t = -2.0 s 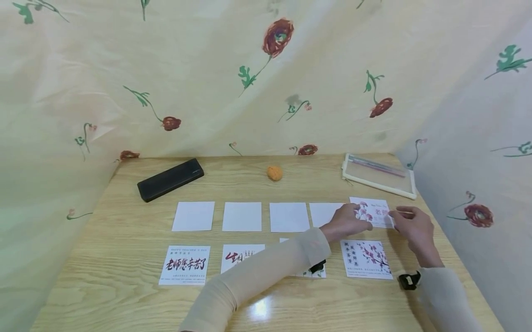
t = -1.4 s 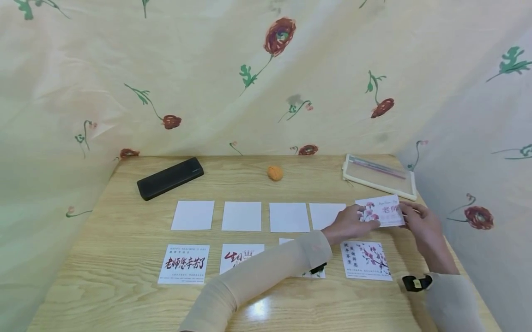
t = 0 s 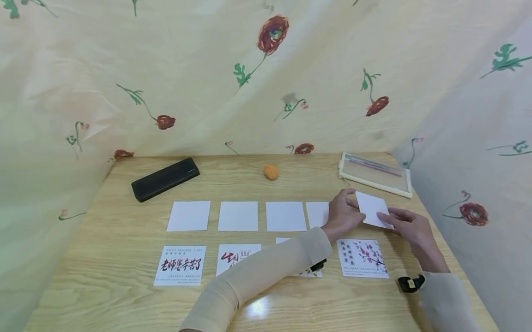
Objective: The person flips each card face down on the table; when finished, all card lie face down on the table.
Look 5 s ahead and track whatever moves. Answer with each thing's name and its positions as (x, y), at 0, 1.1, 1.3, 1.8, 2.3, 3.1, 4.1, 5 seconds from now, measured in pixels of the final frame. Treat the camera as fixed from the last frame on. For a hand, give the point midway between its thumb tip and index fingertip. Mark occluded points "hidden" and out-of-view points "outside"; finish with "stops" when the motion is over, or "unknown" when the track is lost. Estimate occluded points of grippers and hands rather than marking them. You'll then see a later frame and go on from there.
left hand: (371, 203) (374, 211) (375, 213) (347, 214) (246, 219) (181, 243) (169, 253) (184, 256)
right hand: (394, 211) (404, 213) (403, 213) (368, 212) (309, 222) (229, 257) (210, 260) (213, 255)

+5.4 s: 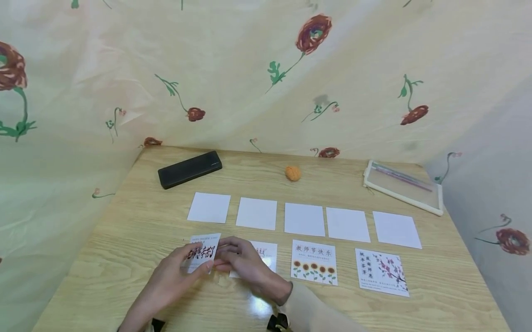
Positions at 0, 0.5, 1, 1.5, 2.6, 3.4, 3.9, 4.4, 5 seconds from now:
left hand: (217, 252) (213, 245) (189, 240) (191, 248) (194, 247) (222, 247) (246, 257) (252, 259) (254, 256)
right hand: (225, 249) (221, 243) (230, 240) (233, 240) (235, 240) (279, 238) (288, 251) (290, 253) (288, 248)

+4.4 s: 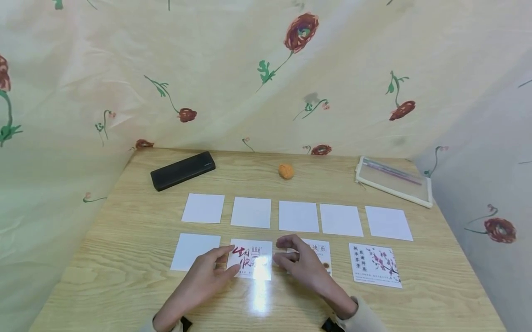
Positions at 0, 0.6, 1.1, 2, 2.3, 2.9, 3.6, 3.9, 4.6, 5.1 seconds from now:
white birthday card with red lettering: (249, 259) (252, 257) (253, 256) (259, 253) (258, 250) (254, 249) (255, 256) stops
left hand: (247, 257) (249, 254) (251, 257) (267, 251) (264, 247) (243, 249) (247, 254) (248, 255) (250, 253) (271, 253)
right hand: (284, 250) (282, 246) (285, 241) (268, 245) (270, 240) (283, 245) (285, 252) (284, 252) (287, 250) (308, 247)

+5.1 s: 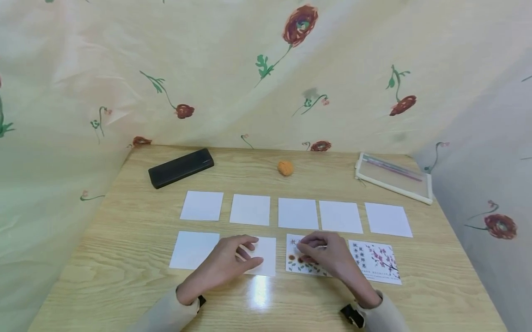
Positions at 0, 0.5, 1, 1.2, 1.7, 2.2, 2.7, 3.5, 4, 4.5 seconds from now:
left hand: (270, 250) (299, 258) (307, 256) (307, 256) (309, 257) (312, 255) (321, 253) (305, 251) (303, 252) (306, 265)
right hand: (308, 245) (335, 245) (343, 247) (342, 247) (344, 245) (347, 238) (324, 249) (332, 245) (339, 249) (340, 253)

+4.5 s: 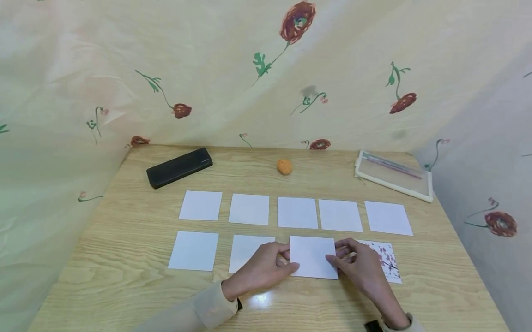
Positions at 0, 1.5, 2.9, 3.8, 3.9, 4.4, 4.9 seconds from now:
white card with plum blossom branch: (376, 261) (376, 261) (374, 262) (377, 261) (379, 261) (369, 252) (368, 252)
left hand: (306, 265) (359, 253) (374, 255) (376, 258) (378, 256) (378, 252) (373, 245)
right hand: (339, 253) (387, 250) (404, 252) (413, 244) (412, 243) (383, 249) (386, 245)

